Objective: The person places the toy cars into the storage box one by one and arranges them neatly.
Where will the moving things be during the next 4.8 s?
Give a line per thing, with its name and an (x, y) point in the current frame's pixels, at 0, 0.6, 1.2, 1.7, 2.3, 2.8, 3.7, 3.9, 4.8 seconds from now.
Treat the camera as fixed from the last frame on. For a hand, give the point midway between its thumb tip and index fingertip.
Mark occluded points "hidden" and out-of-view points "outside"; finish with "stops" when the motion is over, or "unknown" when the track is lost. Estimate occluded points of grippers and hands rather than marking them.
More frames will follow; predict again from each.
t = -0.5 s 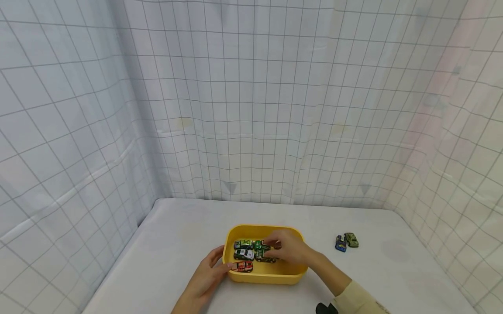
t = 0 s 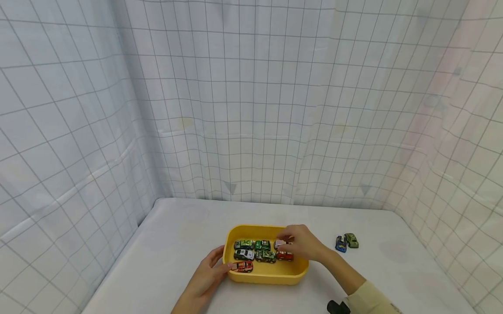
olive green toy car: (351, 241) (351, 241) (351, 241) (351, 241) (351, 241) (352, 239) (355, 236) (353, 233) (329, 229)
right hand: (268, 243) (287, 238) (302, 237) (322, 233) (341, 234) (344, 238) (348, 236) (345, 234) (321, 229)

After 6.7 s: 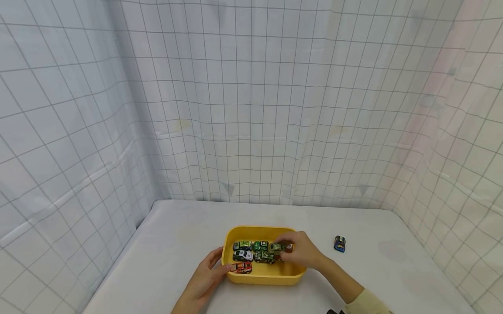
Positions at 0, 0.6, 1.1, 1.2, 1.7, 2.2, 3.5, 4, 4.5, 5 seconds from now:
olive green toy car: (277, 249) (263, 262) (263, 268) stops
right hand: (270, 249) (255, 261) (254, 265) (253, 264) (256, 259) (264, 252) (300, 236) (320, 232) (329, 234) (333, 241)

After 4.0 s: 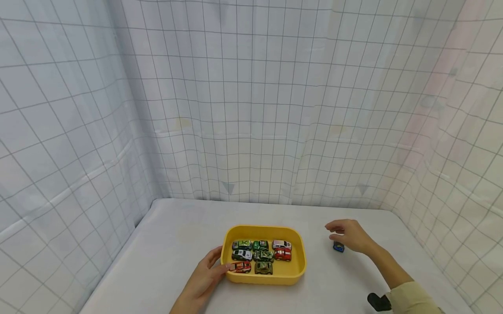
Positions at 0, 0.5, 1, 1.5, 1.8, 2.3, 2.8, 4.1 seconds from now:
blue and black toy car: (339, 245) (339, 245) (339, 244) (338, 240) (332, 238) (322, 233) (306, 235) hidden
right hand: (319, 232) (328, 233) (332, 240) (332, 239) (325, 238) (314, 234) (298, 237) unknown

